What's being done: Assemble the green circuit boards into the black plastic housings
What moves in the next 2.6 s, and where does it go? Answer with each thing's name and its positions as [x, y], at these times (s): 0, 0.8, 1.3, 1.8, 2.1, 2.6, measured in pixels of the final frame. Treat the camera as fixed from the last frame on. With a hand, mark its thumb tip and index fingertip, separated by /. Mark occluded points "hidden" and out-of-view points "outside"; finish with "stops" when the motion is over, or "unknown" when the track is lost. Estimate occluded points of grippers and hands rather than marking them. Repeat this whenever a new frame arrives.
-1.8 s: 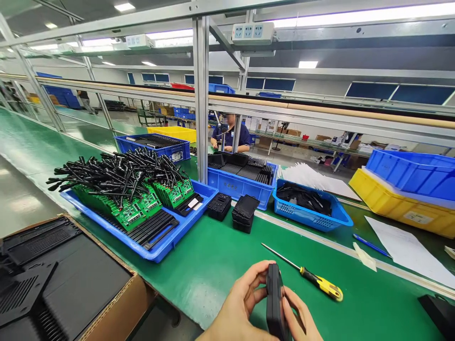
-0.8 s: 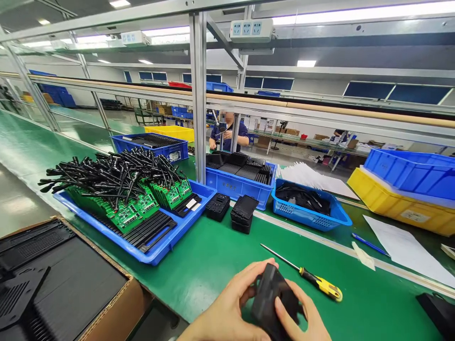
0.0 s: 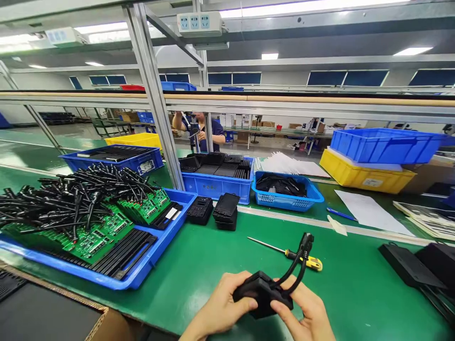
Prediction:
assembled black housing with two cables: [262, 294] [265, 299] [260, 302] [262, 302] [261, 309] [276, 296]
left hand: [262, 309]/[259, 294] [263, 312]/[262, 286] [262, 307]/[262, 298] [258, 313]/[261, 294] [252, 304]/[258, 299] [273, 298]/[272, 312]
right hand: [273, 302]/[270, 290] [273, 309]/[271, 295] [277, 308]/[278, 308] [267, 312]/[275, 305] [265, 318]/[272, 313] [295, 335]/[285, 307]

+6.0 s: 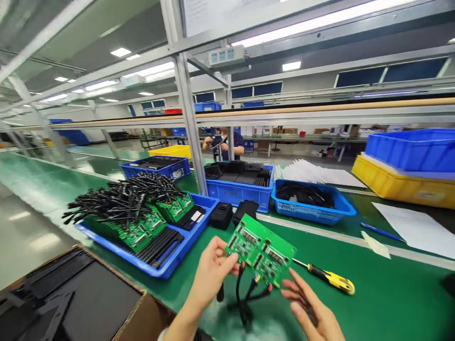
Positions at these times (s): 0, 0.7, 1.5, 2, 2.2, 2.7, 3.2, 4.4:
green circuit board with two cables: [274, 260] [298, 296] [291, 282] [291, 279] [287, 273] [289, 283] [299, 294] hidden
green circuit board with two cables: [246, 241] [267, 294] [268, 284] [270, 283] [266, 277] [266, 283] [271, 290] hidden
left hand: [238, 252]/[224, 252] [276, 292]/[281, 291] [281, 294]/[280, 295] [281, 292]/[279, 295] [281, 285]/[276, 289] [276, 283]/[274, 290] [277, 283]/[279, 295] [228, 234]/[235, 232]

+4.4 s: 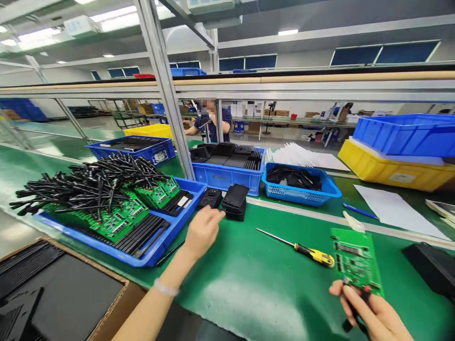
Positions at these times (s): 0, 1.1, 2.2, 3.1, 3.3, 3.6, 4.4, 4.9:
green circuit board with two cables: hidden [263, 290] [263, 291] [265, 289] [264, 290] [263, 291] [258, 286] [254, 283]
black plastic housing shell: [210, 197] [261, 305] [263, 307] [267, 306] [264, 306] [266, 308] [257, 291] [252, 288]
yellow and black screwdriver: [301, 249] [301, 249] [301, 249] [301, 249] [301, 249] [301, 249] [296, 248] [271, 251]
left hand: [217, 221]/[224, 218] [263, 309]/[271, 278] [268, 318]/[271, 282] [265, 305]/[274, 292] [263, 328]/[274, 293] [264, 325]/[273, 295] [277, 334]/[273, 294] [270, 317]/[273, 294]

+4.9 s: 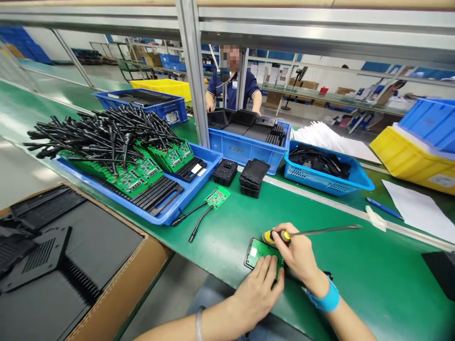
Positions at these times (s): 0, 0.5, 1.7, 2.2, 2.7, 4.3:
green circuit board with two cables: [263, 255] [260, 247] [266, 261] [267, 261] [325, 256] hidden
black plastic housing shell: [260, 259] [260, 245] [266, 263] [267, 263] [323, 258] [287, 268]
black plastic housing cover: [255, 170] [255, 170] [255, 170] [262, 165] [249, 220] [288, 256]
yellow and black screwdriver: [295, 234] [273, 268] [319, 231] [326, 235] stops
left hand: [277, 286]/[283, 269] [273, 286]/[286, 276] [274, 203]/[276, 191] [267, 178]/[254, 153] [248, 207]/[256, 207] [293, 292]/[286, 234]
right hand: [273, 234]/[273, 235] [255, 266]/[252, 270] [324, 232]/[319, 227] [276, 275]/[274, 246] [325, 260]/[302, 253] [295, 267]/[280, 250]

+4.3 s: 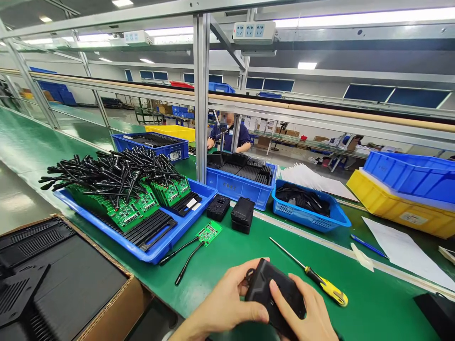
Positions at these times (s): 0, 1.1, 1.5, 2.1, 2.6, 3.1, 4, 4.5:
black plastic housing shell: [272, 302] [282, 313] [286, 315] [286, 320] [305, 316] outside hidden hidden
black plastic housing cover: [276, 294] [278, 308] [282, 308] [282, 311] [301, 311] outside hidden hidden
black plastic housing shell: hidden hidden hidden hidden hidden [219, 204] [219, 204] [221, 229]
left hand: [276, 325]/[271, 267] [281, 320]/[279, 314] [274, 317]/[277, 306] [275, 309]/[281, 305] [301, 319]/[316, 319] [201, 240]/[198, 231] [239, 232]/[245, 225] [230, 241]/[237, 238]
right hand: [285, 310]/[268, 286] [294, 325]/[294, 313] [294, 328]/[296, 310] outside/[304, 325] outside/[300, 292] outside unknown

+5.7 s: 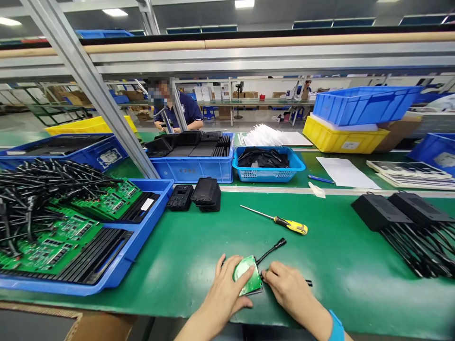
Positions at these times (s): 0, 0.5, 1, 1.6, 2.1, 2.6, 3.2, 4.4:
green circuit board with two cables: [247, 275] [247, 273] [247, 273] [248, 271] [249, 269] [246, 272] [236, 274] [224, 267]
black plastic housing shell: [249, 287] [248, 287] [248, 288] [248, 287] [250, 288] [250, 290] [240, 278] [229, 262]
yellow and black screwdriver: [279, 221] [279, 221] [279, 221] [279, 221] [279, 221] [279, 221] [275, 220] [223, 281]
left hand: [249, 298]/[254, 269] [247, 300]/[253, 270] [247, 298]/[252, 271] [249, 296]/[253, 268] [246, 286]/[254, 273] [251, 304]/[253, 276] [260, 316]/[252, 276] [256, 294]/[262, 273]
right hand: [266, 274]/[266, 281] [263, 269]/[262, 268] [262, 266]/[266, 275] [265, 267]/[260, 269] [265, 278]/[258, 279] [264, 276]/[258, 281] [278, 229]/[277, 225] [216, 286]/[214, 294]

